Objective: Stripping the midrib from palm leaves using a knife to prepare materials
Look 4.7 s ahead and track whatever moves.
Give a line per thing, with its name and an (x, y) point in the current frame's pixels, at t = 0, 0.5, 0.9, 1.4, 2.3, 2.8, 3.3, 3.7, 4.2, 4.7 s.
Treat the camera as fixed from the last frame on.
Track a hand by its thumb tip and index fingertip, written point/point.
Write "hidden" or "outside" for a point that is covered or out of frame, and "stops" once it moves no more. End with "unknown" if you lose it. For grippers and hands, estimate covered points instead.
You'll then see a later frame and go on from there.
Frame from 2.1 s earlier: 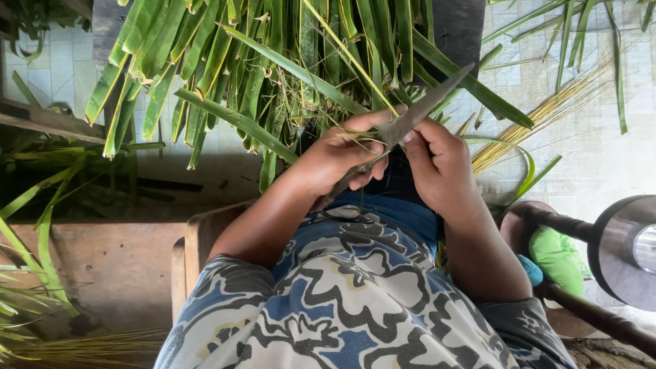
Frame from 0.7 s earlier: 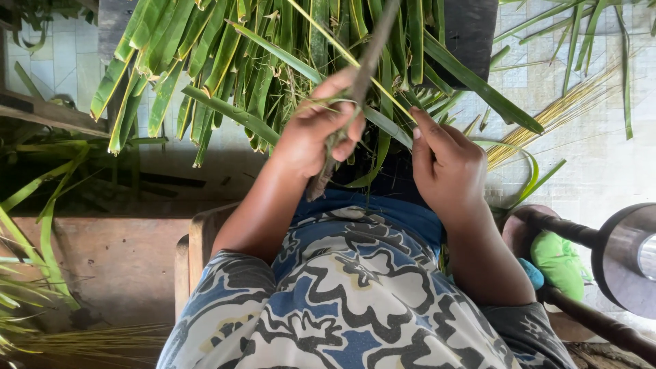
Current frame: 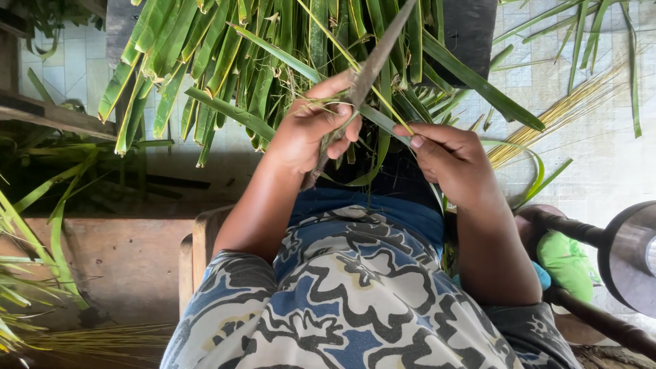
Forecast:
long metal knife: (359, 90) (276, 60) (377, 113) (370, 100) (308, 74) (294, 70) (389, 125) (361, 94) (330, 70) (375, 109)
thin palm leaf midrib: (351, 59) (355, 58) (399, 59) (366, 60) (342, 68) (337, 62) (367, 60) (354, 60) (366, 55) (364, 64)
left hand: (348, 110)/(359, 68) (272, 54)/(263, 7) (367, 127)/(380, 85) (360, 120)/(376, 71) (307, 81)/(313, 50) (294, 75)/(298, 37) (375, 135)/(394, 96) (352, 112)/(363, 66) (328, 89)/(329, 36) (361, 124)/(382, 84)
right hand: (417, 141)/(400, 128) (433, 136)/(414, 123) (428, 127)/(412, 118) (422, 142)/(403, 143) (420, 140)/(402, 140) (433, 130)/(421, 118) (425, 135)/(406, 132) (423, 146)/(406, 147) (426, 146)/(408, 148) (421, 145)/(406, 151)

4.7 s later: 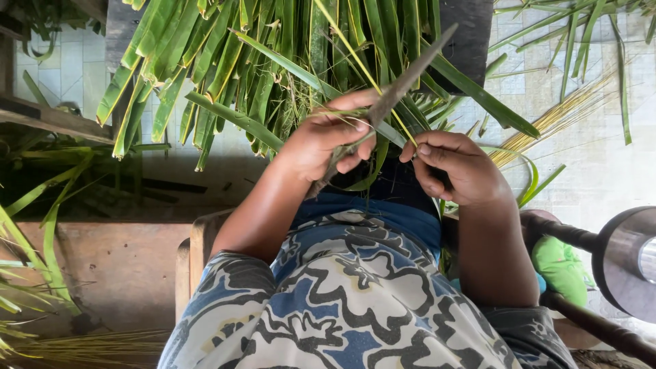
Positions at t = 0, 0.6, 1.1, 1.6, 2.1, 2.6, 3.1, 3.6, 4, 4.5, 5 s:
long metal knife: (376, 114) (375, 114) (344, 96) (395, 141) (363, 107) (334, 91) (373, 123) (338, 92) (341, 91) (328, 87) (339, 93)
thin palm leaf midrib: (365, 70) (361, 71) (353, 82) (365, 77) (355, 75) (343, 71) (349, 65) (333, 63) (336, 63) (338, 67) (341, 70)
left hand: (362, 129)/(383, 90) (362, 127)/(378, 89) (340, 108)/(346, 71) (383, 152)/(403, 118) (353, 121)/(367, 86) (332, 105)/(338, 70) (364, 135)/(380, 97) (332, 114)/(339, 68) (337, 112)/(347, 74) (324, 103)/(328, 64) (334, 109)/(341, 71)
right hand: (421, 150)/(406, 156) (415, 149)/(392, 144) (402, 158)/(389, 147) (407, 141)/(394, 136) (408, 149)/(394, 138) (403, 150)/(389, 139) (406, 140)/(394, 130) (408, 140)/(397, 133) (417, 134)/(410, 128) (434, 133)/(427, 128) (438, 132)/(438, 131)

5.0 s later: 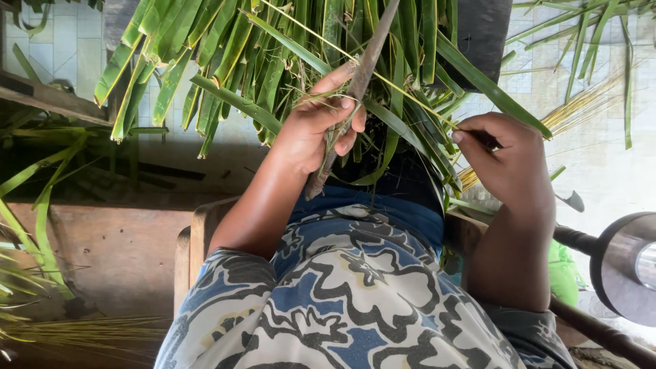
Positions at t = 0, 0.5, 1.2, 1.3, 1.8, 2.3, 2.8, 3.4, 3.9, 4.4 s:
long metal knife: (357, 89) (414, 132) (379, 108) (389, 118) (386, 110) (371, 96) (378, 105) (383, 118) (364, 101) (310, 75)
thin palm leaf midrib: (359, 65) (375, 55) (348, 49) (351, 51) (356, 53) (351, 52) (354, 54) (362, 63) (380, 82) (405, 95)
left hand: (352, 106)/(359, 66) (401, 145)/(421, 102) (370, 120)/(385, 74) (381, 130)/(394, 82) (375, 124)/(391, 80) (360, 112)/(372, 63) (369, 122)/(383, 74) (374, 132)/(389, 87) (356, 119)/(364, 69) (310, 83)/(303, 30)
right hand: (456, 135)/(456, 133) (451, 128)/(445, 125) (451, 132)/(445, 124) (443, 131)/(438, 127) (447, 134)/(442, 124) (454, 134)/(447, 132) (446, 137)/(441, 131) (438, 137)/(433, 136) (445, 139)/(443, 139) (465, 133)/(465, 130)

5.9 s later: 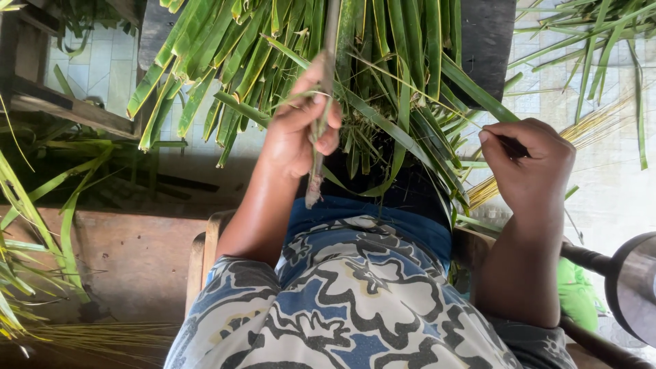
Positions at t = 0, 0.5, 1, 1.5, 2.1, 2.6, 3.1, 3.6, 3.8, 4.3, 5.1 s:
long metal knife: (326, 87) (359, 103) (325, 88) (370, 105) (326, 88) (416, 136) (335, 93) (397, 126) (398, 124) (355, 104) (367, 111)
thin palm leaf midrib: (430, 99) (425, 105) (434, 102) (431, 109) (439, 98) (409, 101) (531, 95) (522, 95) (517, 95) (476, 95) (463, 99)
left hand: (323, 103)/(327, 54) (356, 116)/(362, 65) (321, 99)/(320, 45) (362, 117)/(376, 75) (323, 97)/(325, 48) (401, 145)/(421, 108) (335, 98)/(338, 53) (392, 141)/(406, 123) (392, 139)/(407, 96) (352, 111)/(355, 61) (365, 124)/(369, 85)
right hand: (483, 132)/(488, 129) (475, 136)/(476, 133) (484, 133)/(487, 130) (477, 135)/(477, 132) (489, 130)/(492, 129) (463, 135)/(463, 128) (563, 121)/(550, 117) outside (607, 139)/(627, 140) (573, 122)/(587, 120) (463, 123)/(476, 92)

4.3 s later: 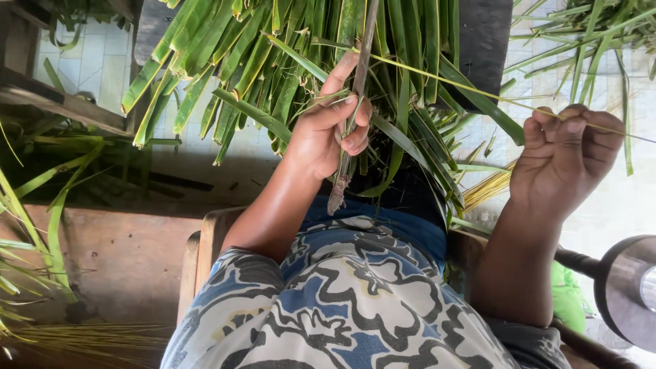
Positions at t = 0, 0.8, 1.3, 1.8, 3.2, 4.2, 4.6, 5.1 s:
long metal knife: (357, 97) (368, 105) (349, 95) (418, 146) (378, 112) (375, 97) (366, 94) (383, 114)
thin palm leaf midrib: (477, 91) (463, 96) (424, 114) (418, 107) (430, 129) (424, 143) (419, 142) (419, 141)
left hand: (354, 103)/(357, 54) (365, 117)/(370, 79) (348, 103)/(352, 65) (410, 161)/(425, 120) (371, 130)/(385, 83) (373, 113)/(368, 68) (367, 106)/(367, 71) (375, 129)/(379, 84)
right hand: (572, 119)/(586, 117) (462, 120)/(475, 89) (442, 134)/(436, 137) (440, 135)/(432, 133) (442, 142)/(435, 138) (418, 140)/(410, 125) stops

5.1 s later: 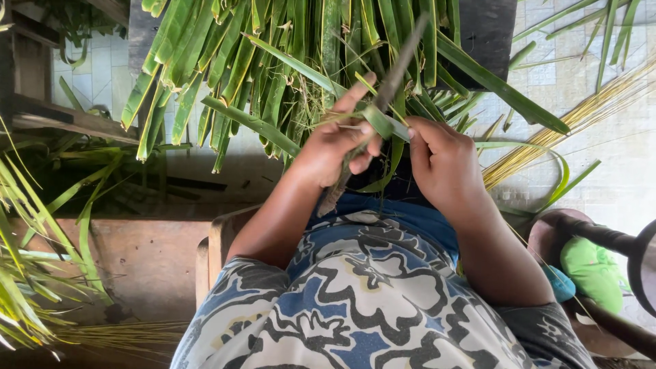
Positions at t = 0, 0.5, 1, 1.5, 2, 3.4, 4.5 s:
long metal knife: (377, 111) (379, 118) (384, 115) (368, 105) (334, 92) (401, 136) (380, 121)
left hand: (369, 128)/(371, 78) (380, 126)/(367, 67) (382, 123)/(358, 62) (370, 113)/(354, 62) (335, 103)/(330, 65) (388, 150)/(402, 104) (372, 138)/(385, 93)
right hand: (415, 133)/(404, 120) (406, 138)/(396, 128) (409, 137)/(399, 126) (411, 141)/(401, 130) (416, 136)/(408, 124) (423, 126)/(418, 120) (420, 129)/(415, 119)

